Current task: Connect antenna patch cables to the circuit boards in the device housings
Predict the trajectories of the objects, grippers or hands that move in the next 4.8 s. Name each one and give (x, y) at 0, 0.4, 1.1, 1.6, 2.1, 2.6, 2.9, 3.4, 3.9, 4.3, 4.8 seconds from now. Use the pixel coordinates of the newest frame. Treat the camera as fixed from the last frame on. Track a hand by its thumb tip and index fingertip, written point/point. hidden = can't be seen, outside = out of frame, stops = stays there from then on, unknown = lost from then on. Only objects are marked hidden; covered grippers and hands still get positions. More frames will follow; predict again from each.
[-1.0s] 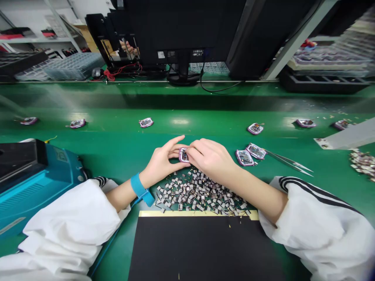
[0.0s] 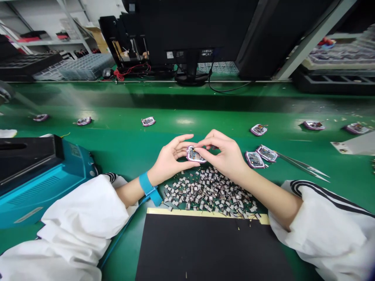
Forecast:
purple device housing with circuit board: (196, 155) (195, 157) (193, 155) (194, 158) (172, 121) (158, 121) (148, 122) stops
purple device housing with circuit board: (258, 130) (258, 130) (258, 130) (258, 130) (258, 130) (224, 129) (196, 150) (185, 149) (193, 157) (191, 153) (193, 152)
left hand: (199, 167)/(194, 137) (202, 169)/(197, 142) (199, 166)/(194, 141) (199, 168)/(196, 142) (176, 127)/(169, 114) (181, 126)/(179, 116) (194, 157)/(200, 142) (194, 162)/(190, 142) (196, 170)/(194, 149) (197, 163)/(192, 145) (198, 166)/(191, 147)
right hand: (197, 149)/(195, 148) (197, 151)/(199, 153) (197, 153)/(200, 155) (192, 154)/(195, 155) (242, 122)/(245, 118) (222, 138)/(220, 126) (200, 159)/(190, 138) (193, 151)/(191, 150) (192, 151)/(192, 152) (197, 148)/(189, 147) (193, 145)/(193, 147)

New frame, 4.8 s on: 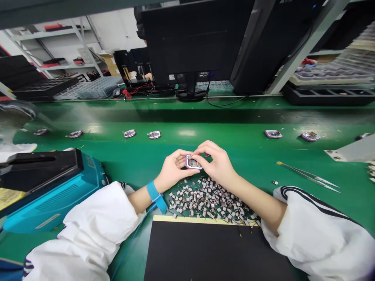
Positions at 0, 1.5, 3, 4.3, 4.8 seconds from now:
purple device housing with circuit board: (194, 162) (194, 164) (174, 137) stops
purple device housing with circuit board: (273, 134) (273, 134) (209, 157) (206, 166) (205, 168)
left hand: (199, 174)/(193, 157) (201, 174)/(195, 160) (198, 154)/(203, 151) (203, 177)/(202, 161) (204, 178)/(202, 164)
right hand: (194, 155)/(194, 158) (194, 158)/(195, 160) (209, 166)/(202, 149) (203, 164)/(205, 165) (202, 163)/(201, 165)

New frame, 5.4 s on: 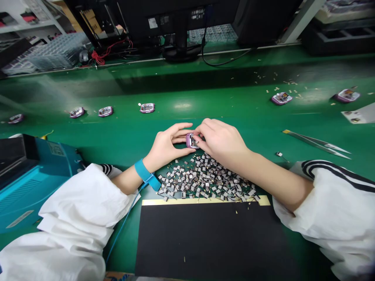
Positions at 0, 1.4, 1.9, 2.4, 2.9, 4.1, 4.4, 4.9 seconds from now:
purple device housing with circuit board: (193, 141) (195, 139) (193, 140) (194, 136) (197, 141) (163, 101) (162, 95) (162, 95)
left hand: (197, 153)/(194, 127) (199, 154)/(194, 133) (199, 153)/(194, 133) (197, 150)/(190, 124) (196, 151)/(193, 127) (168, 108)/(160, 93) (184, 169)/(186, 132) (205, 266)/(227, 249)
right hand: (194, 136)/(197, 136) (199, 135)/(201, 137) (198, 135)/(200, 138) (198, 133)/(194, 133) (197, 137)/(196, 138) (236, 182)/(229, 138) (236, 209)/(222, 155) (231, 195)/(216, 150)

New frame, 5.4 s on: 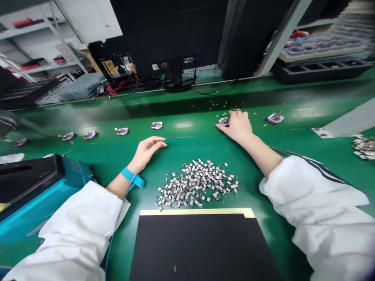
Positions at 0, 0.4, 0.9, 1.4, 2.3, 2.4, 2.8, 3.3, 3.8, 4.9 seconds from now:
purple device housing with circuit board: (225, 122) (186, 145) (179, 152) (177, 149) (176, 141) (175, 141) (175, 139) (175, 140) (174, 140) (177, 146)
left hand: (164, 144)/(166, 141) (175, 150)/(177, 136) (180, 160)/(181, 144) (182, 160)/(182, 143) stops
right hand: (218, 125)/(227, 115) (189, 152)/(183, 132) (185, 157)/(176, 149) (181, 155)/(181, 155) (182, 149)/(185, 153) (181, 150)/(184, 153) (185, 147)/(183, 153) (182, 148)/(184, 152) (181, 148)/(181, 150) (183, 153)/(184, 156)

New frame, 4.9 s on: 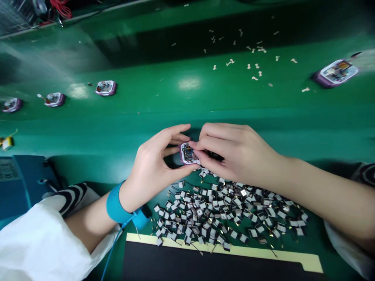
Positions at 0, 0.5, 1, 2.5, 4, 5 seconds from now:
purple device housing with circuit board: (190, 153) (190, 153) (191, 153) (180, 124) (126, 96) (126, 96)
purple device housing with circuit board: (337, 73) (337, 73) (337, 73) (276, 83) (188, 132) (199, 132)
left hand: (198, 165)/(193, 127) (198, 165)/(194, 127) (198, 165)/(194, 127) (183, 133)/(179, 105) (203, 138)/(205, 110) (201, 142)/(207, 95)
right hand: (198, 151)/(199, 153) (197, 149)/(199, 151) (199, 147)/(194, 147) (280, 81)/(260, 56) (206, 134)/(193, 123) (204, 126)/(204, 127)

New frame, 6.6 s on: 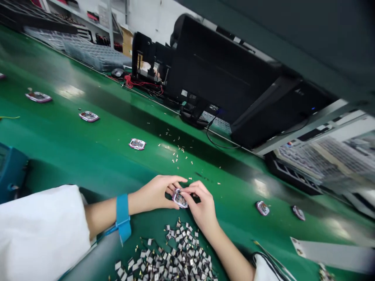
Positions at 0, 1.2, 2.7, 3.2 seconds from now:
purple device housing with circuit board: (181, 198) (180, 200) (168, 162) (167, 160)
purple device housing with circuit board: (262, 208) (262, 208) hidden (223, 191)
left hand: (180, 210)/(189, 184) (180, 209)/(186, 183) (168, 169)/(171, 154) (185, 189)/(189, 182)
right hand: (183, 192)/(182, 193) (183, 196)/(180, 194) (233, 189)/(221, 178) (221, 199)/(220, 187)

